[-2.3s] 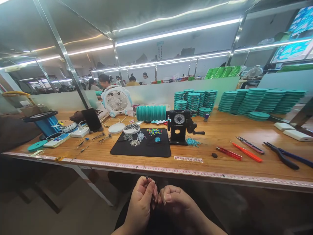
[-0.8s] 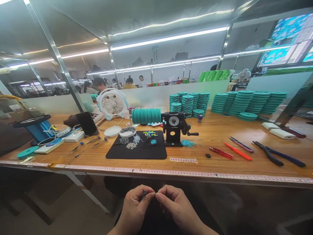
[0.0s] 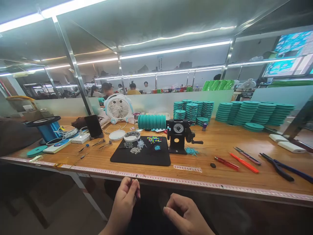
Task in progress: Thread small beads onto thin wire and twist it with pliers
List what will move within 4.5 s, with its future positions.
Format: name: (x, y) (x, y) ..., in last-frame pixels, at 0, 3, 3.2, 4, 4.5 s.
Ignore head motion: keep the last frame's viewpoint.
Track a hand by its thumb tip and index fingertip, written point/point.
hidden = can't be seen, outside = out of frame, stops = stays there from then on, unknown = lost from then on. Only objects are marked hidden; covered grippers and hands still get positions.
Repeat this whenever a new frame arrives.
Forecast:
thin wire with small beads: (134, 180) (139, 168) (161, 200) (159, 194) (162, 200)
left hand: (141, 182)/(138, 190) (138, 163)/(138, 167) (160, 202)/(160, 206) (158, 190)/(157, 202) (158, 195)/(162, 198)
right hand: (165, 207)/(172, 218) (162, 197)/(165, 210) (165, 194)/(166, 204) (168, 195)/(169, 203) (165, 205)/(165, 214)

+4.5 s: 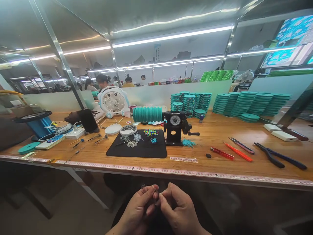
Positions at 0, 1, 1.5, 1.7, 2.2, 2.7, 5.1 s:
thin wire with small beads: (157, 191) (159, 192) (159, 192) (158, 192) (135, 175) (137, 180) (111, 188)
left hand: (153, 186)/(158, 189) (156, 188)/(159, 192) (156, 188)/(159, 193) (156, 189)/(158, 192) (140, 171)/(138, 178) (150, 179)/(148, 188) (133, 188)/(131, 187)
right hand: (160, 195)/(161, 204) (161, 196)/(163, 205) (161, 195)/(164, 206) (161, 196)/(162, 206) (180, 190)/(177, 186) (161, 206)/(155, 208) unknown

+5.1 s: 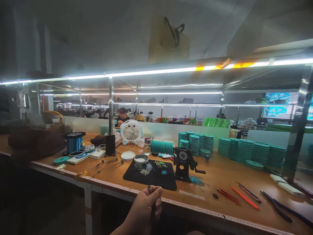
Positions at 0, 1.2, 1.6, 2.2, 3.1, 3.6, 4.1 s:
thin wire with small beads: (149, 188) (145, 190) (145, 191) (154, 186) (172, 201) (189, 194) (186, 220)
left hand: (164, 187)/(159, 193) (159, 189)/(153, 196) (159, 190)/(153, 197) (165, 184)/(161, 192) (176, 199)/(174, 205) unknown

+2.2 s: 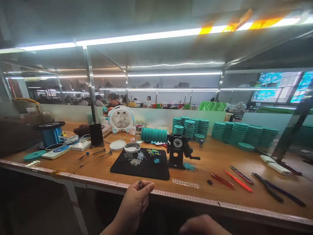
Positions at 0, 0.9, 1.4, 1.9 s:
thin wire with small beads: (141, 184) (162, 197) (181, 191) (178, 217)
left hand: (154, 182)/(149, 191) (167, 194)/(164, 200) unknown

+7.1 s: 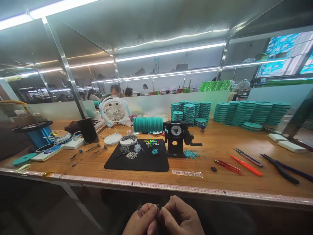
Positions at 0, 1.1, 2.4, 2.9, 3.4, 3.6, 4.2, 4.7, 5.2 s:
thin wire with small beads: (158, 208) (158, 206) (157, 208) (156, 209) (157, 213) (156, 209) (144, 197) (143, 198) (146, 208)
left hand: (156, 204)/(151, 229) (158, 203)/(153, 227) (160, 206)/(156, 227) (156, 203)/(156, 212) (165, 213)/(162, 224) (161, 210)/(158, 223) (151, 196)/(149, 211) (151, 198)/(148, 211) (156, 206)/(153, 218)
right hand: (163, 207)/(168, 219) (164, 210)/(169, 225) (162, 207)/(163, 222) (162, 211)/(164, 220) (158, 210)/(161, 223) (160, 208)/(164, 223) (158, 212)/(157, 222) (157, 210)/(156, 218) (154, 212)/(155, 221)

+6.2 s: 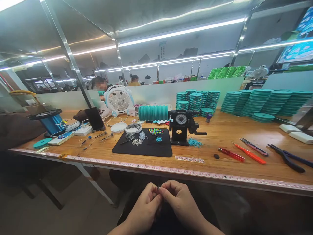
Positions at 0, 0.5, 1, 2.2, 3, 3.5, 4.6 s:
thin wire with small beads: (158, 189) (153, 185) (152, 185) (144, 181) (151, 186) stops
left hand: (164, 189)/(159, 198) (156, 187)/(155, 194) (156, 189)/(153, 196) (152, 182)/(147, 192) (156, 187)/(153, 195) (155, 187)/(151, 194) (150, 191)/(152, 194)
right hand: (159, 187)/(160, 196) (165, 189)/(166, 198) (165, 187)/(166, 196) (158, 218)/(164, 226) (163, 190)/(164, 198) (165, 196)/(164, 200) (159, 192)/(162, 200)

